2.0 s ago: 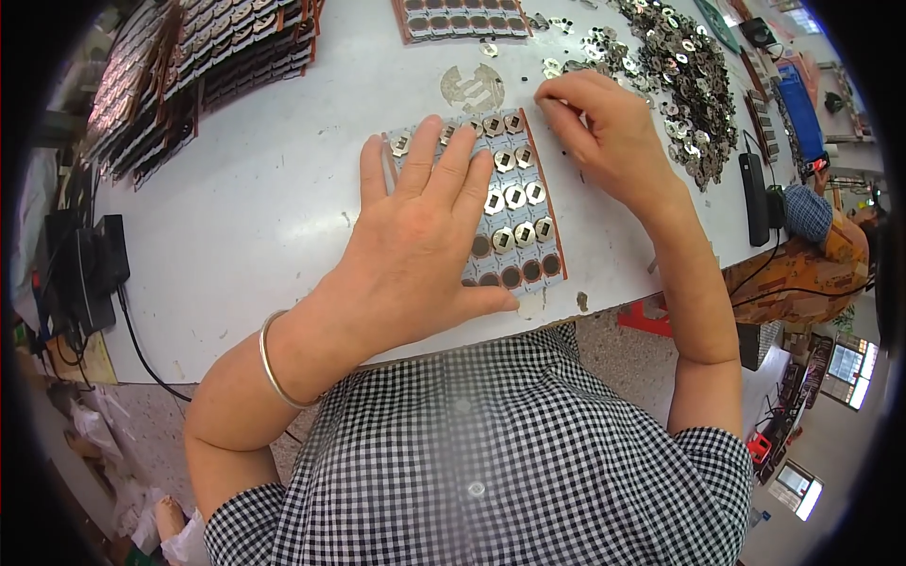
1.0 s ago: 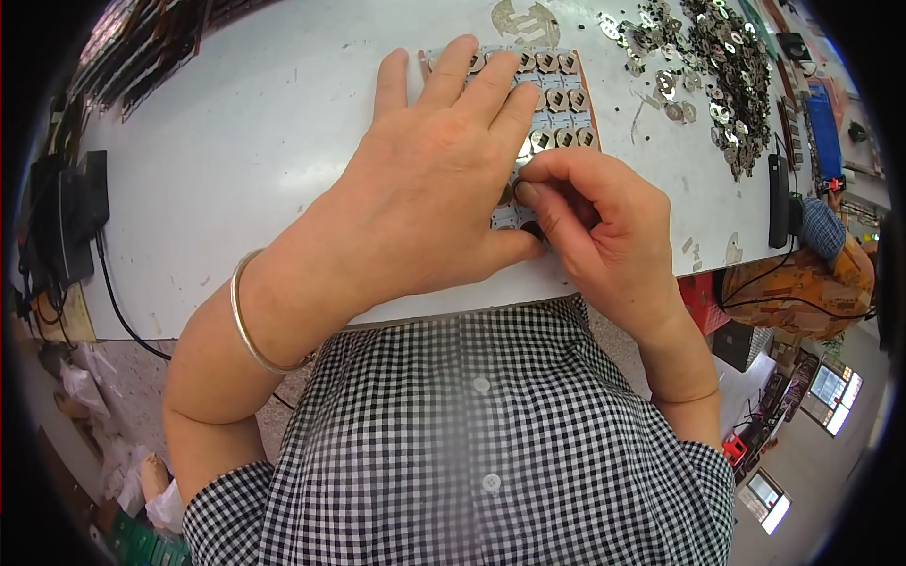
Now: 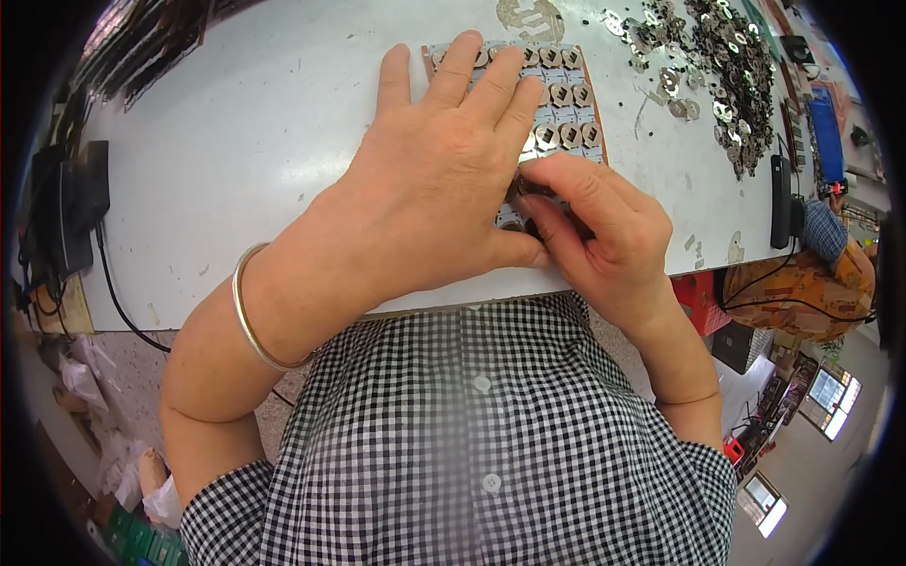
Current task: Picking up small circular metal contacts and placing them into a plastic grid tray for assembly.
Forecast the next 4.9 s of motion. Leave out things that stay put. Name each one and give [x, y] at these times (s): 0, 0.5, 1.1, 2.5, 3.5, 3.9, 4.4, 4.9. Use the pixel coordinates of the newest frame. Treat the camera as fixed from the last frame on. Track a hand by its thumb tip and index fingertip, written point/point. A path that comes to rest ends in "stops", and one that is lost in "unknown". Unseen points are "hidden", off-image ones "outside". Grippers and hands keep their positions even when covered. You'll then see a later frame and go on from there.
round metal contact: [524, 185] [555, 166] stops
round metal contact: hidden hidden [621, 57] [596, 137] [520, 180] [518, 182] [520, 180] [525, 174]
right hand: [536, 197]/[528, 168] [580, 92]/[570, 57] [634, 50]/[622, 47] [624, 138]/[622, 115] [534, 176]/[530, 162] [528, 177]/[525, 167] [529, 182]/[522, 158] [529, 198]/[512, 155]

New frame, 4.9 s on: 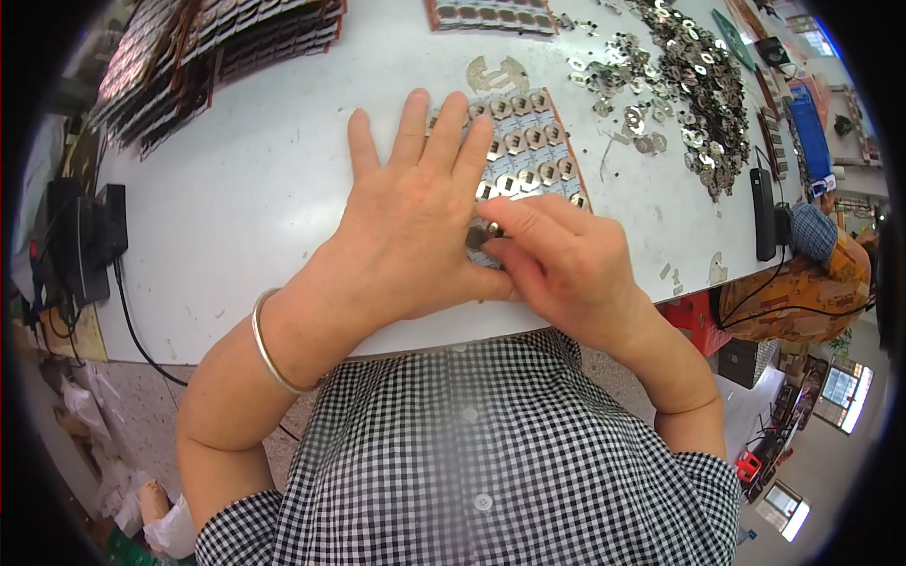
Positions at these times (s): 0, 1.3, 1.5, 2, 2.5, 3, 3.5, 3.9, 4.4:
plastic grid tray with orange edges: [504, 192] [504, 192] [504, 192] [510, 181] [501, 158] stops
round metal contact: hidden hidden [620, 231] [618, 233] [631, 220] [628, 210] [646, 229] [643, 226] [595, 209]
left hand: [493, 274]/[476, 119] [493, 287]/[491, 137] [492, 287]/[488, 142] [481, 272]/[484, 136] [470, 225]/[468, 115] [416, 112]/[387, 26] [415, 186]/[420, 102] [449, 198]/[453, 118] [482, 181]/[487, 102]
right hand: [505, 247]/[485, 211] [637, 181]/[636, 167] [655, 223]/[654, 207] [618, 246]/[628, 228] [629, 235]/[635, 224] [630, 224]/[630, 211] [657, 216]/[646, 211] [643, 230]/[642, 201] [603, 214]/[596, 197]

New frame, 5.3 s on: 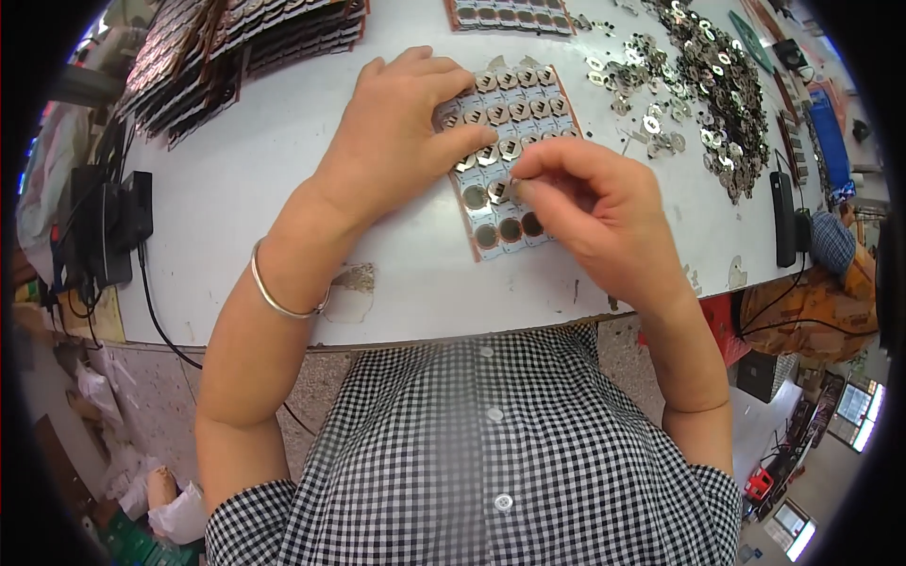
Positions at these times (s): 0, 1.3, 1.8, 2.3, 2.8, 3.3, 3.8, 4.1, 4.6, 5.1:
round metal contact: [514, 187] [473, 198] [465, 202] [465, 202] [465, 202] [465, 202] [465, 202] hidden hidden hidden
round metal contact: hidden hidden hidden hidden [640, 176] [620, 181] [613, 198] [602, 208] [587, 215] [584, 210]
left hand: [478, 128]/[468, 79] [491, 125]/[475, 94] [464, 130]/[465, 90] [458, 141]/[464, 98] [460, 135]/[460, 92] [458, 129]/[460, 87] [466, 122]/[468, 79] [518, 181]/[521, 92] [525, 194]/[523, 106] [525, 197]/[524, 108]
right hand: [529, 191]/[521, 175] [486, 209]/[472, 185] [587, 158]/[587, 128] [602, 122]/[609, 118] [647, 154]/[638, 166] [658, 178]/[651, 160] [621, 200]/[615, 193] [612, 210]/[604, 201] [600, 209]/[592, 203] [590, 211]/[579, 191]

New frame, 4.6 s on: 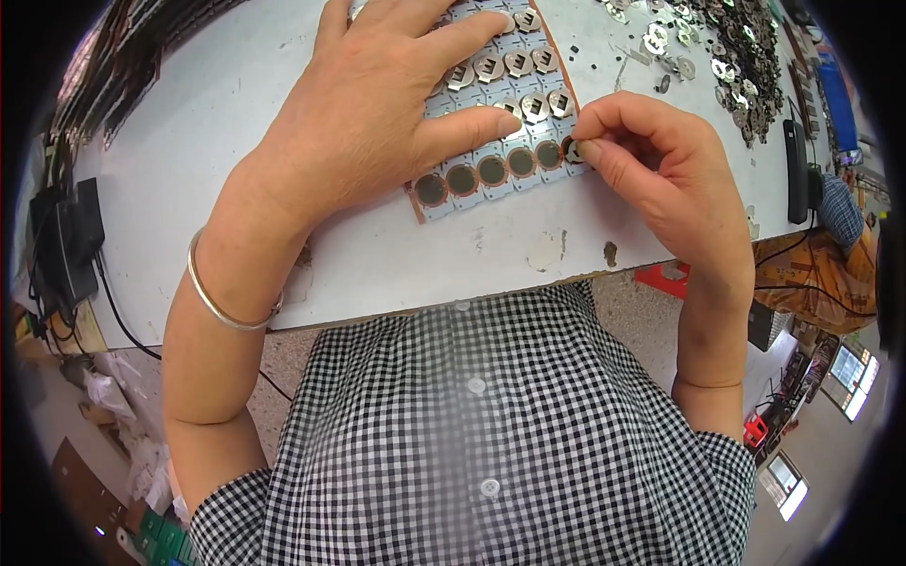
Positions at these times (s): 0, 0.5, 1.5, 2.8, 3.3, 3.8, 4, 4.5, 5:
round metal contact: hidden hidden hidden [648, 135] [606, 144] [562, 165] [552, 156] [544, 162] hidden
left hand: [492, 125]/[485, 20] [493, 129]/[485, 22] [469, 120]/[484, 28] [477, 118]/[488, 26] [487, 116]/[495, 23] [489, 118]/[496, 24] [488, 118]/[499, 25] [490, 118]/[497, 25] [477, 106]/[493, 19]
right hand: [592, 142]/[582, 135] [580, 145]/[564, 120] [649, 133]/[650, 95] [646, 152]/[648, 119] [623, 151]/[626, 152] [581, 157]/[562, 140] [563, 156]/[558, 135] [558, 155]/[550, 134] [551, 175]/[534, 145]

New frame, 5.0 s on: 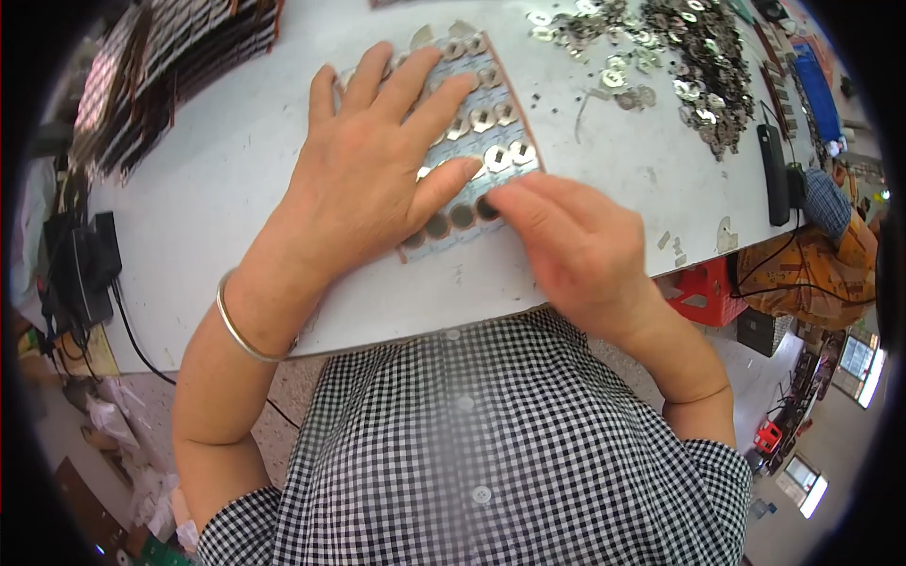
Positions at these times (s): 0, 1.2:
left hand: [455, 157]/[465, 77] [449, 160]/[438, 73]
right hand: [522, 213]/[502, 188] [516, 194]/[502, 177]

